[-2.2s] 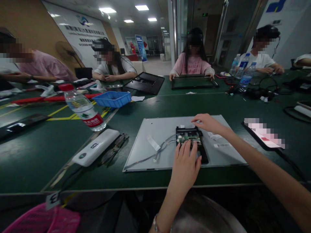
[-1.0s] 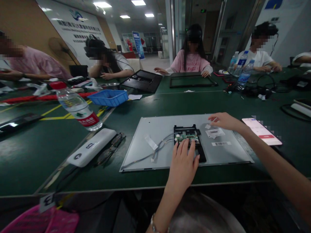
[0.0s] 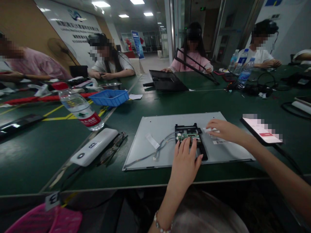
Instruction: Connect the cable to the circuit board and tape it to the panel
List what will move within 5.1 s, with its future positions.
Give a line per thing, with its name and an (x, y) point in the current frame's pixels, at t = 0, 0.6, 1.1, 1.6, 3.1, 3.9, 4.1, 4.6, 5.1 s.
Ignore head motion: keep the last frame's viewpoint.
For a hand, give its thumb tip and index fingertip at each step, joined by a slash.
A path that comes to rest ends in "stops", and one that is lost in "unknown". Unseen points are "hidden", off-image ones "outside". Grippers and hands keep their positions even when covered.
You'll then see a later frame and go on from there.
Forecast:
small white tape piece: (206, 130) (200, 122) (189, 124) stops
small white tape piece: (210, 132) (210, 132) hidden hidden (211, 132) (205, 137) stops
left hand: (201, 155)/(197, 140) (201, 155)/(197, 141) (201, 155)/(197, 141) (201, 155)/(197, 140) (202, 155)/(197, 140) (210, 151)/(207, 139) stops
right hand: (210, 132)/(206, 130) (201, 122)/(198, 122) (190, 124)/(189, 126) (192, 124)/(190, 126) (215, 133)/(214, 133) (207, 138)/(205, 138) (207, 138)/(205, 138) (211, 149)/(203, 143) (211, 150)/(204, 143)

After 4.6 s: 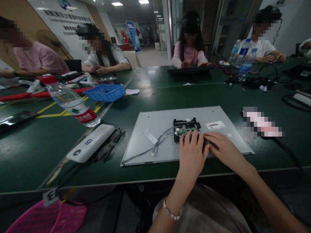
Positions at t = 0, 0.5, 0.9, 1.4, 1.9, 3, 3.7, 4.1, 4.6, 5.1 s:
long white tape strip: (151, 137) (151, 137) (151, 137) (151, 137) (151, 137) (163, 141) (164, 141) (164, 143) (165, 144) (163, 142)
left hand: (208, 146)/(204, 136) (207, 145)/(204, 135) (206, 145)/(204, 135) (194, 140)/(192, 127) (147, 131)/(144, 122) (155, 137)/(157, 129) (164, 143)/(163, 133) (166, 145)/(164, 134) (169, 147)/(164, 134) (159, 141)/(160, 131)
right hand: (209, 144)/(201, 138) (210, 144)/(202, 138) (209, 144)/(202, 137) (209, 144)/(204, 136) (213, 143)/(207, 137) (177, 155)/(166, 149) (169, 163)/(164, 152) (169, 169)/(165, 156) (179, 167)/(170, 162) (178, 168)/(171, 165)

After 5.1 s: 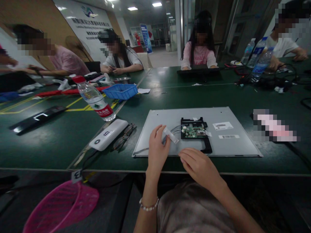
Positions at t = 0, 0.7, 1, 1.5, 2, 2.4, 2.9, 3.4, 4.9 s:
long white tape strip: (171, 135) (164, 128) (163, 127) (163, 127) (163, 127) (163, 127) (163, 127) hidden hidden
small white tape piece: (195, 119) (195, 119) (195, 119) (196, 117) (197, 117) (201, 113) (197, 111) (206, 116) (204, 112)
small white tape piece: (208, 134) (208, 134) (208, 134) (210, 132) (216, 125) stops
left hand: (167, 136)/(168, 126) (155, 121)/(158, 120) (163, 115)/(165, 111) (196, 117)/(197, 114) (194, 115)/(198, 116) (199, 114)/(202, 114) (196, 112)/(197, 110) (186, 115)/(188, 112) unknown
right hand: (183, 160)/(177, 157) (184, 160)/(179, 160) (200, 148)/(192, 146) (211, 134)/(208, 130) (219, 130)/(216, 128) (220, 126)/(218, 119) (197, 113)/(196, 111) (209, 114)/(207, 111) (205, 112)/(203, 113)

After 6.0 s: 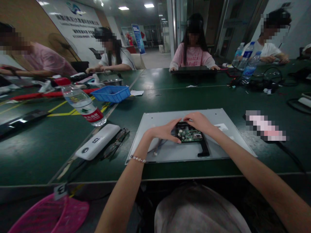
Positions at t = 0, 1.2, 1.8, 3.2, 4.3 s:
left hand: (181, 144)/(182, 118) (180, 144)/(181, 118) (181, 144)/(182, 118) (181, 143)/(181, 118) (183, 125)/(187, 122)
right hand: (186, 121)/(183, 122) (185, 123)/(181, 123) (185, 122)/(181, 122) (190, 118)/(185, 116) (219, 124)/(214, 123)

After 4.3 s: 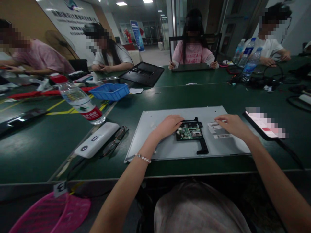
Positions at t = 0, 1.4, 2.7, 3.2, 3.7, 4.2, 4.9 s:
long white tape strip: hidden (156, 129) (156, 129) (156, 129) (157, 130) (158, 131) (162, 135)
small white tape piece: (211, 126) (206, 130) (205, 132) (206, 131) (204, 132) stops
left hand: (182, 123)/(186, 120) (190, 127)/(195, 121) (200, 140)/(206, 134) (199, 139)/(205, 135) (182, 118)/(185, 110) (158, 123)/(153, 120) (154, 128)/(159, 129)
right hand: (218, 122)/(213, 121) (209, 130)/(205, 128) (207, 133)/(203, 132) (207, 133)/(204, 132) (209, 128)/(205, 129) (209, 128)/(205, 129) (199, 134)/(192, 135)

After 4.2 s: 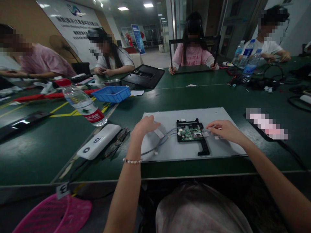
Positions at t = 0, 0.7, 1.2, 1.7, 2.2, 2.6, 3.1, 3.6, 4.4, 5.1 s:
long white tape strip: (159, 133) (163, 136) (160, 137) (162, 139) (163, 140) (164, 141) (163, 139) (163, 140) (166, 143) (155, 127)
left hand: (159, 124)/(154, 121) (156, 129)/(160, 131) (160, 138)/(163, 133) (164, 145)/(166, 136) (163, 143)/(166, 138) (162, 141)/(164, 137) (163, 141)/(164, 135) (166, 143)/(163, 134) (169, 144)/(168, 137) (155, 134)/(158, 134)
right hand: (210, 129)/(207, 130) (200, 135)/(193, 136) (167, 155)/(163, 141) (171, 152)/(165, 146) (170, 154)/(165, 152) (171, 156)/(166, 154) (171, 155)/(166, 154) (169, 167)/(166, 153) (210, 146)/(204, 138) (212, 134)/(208, 134)

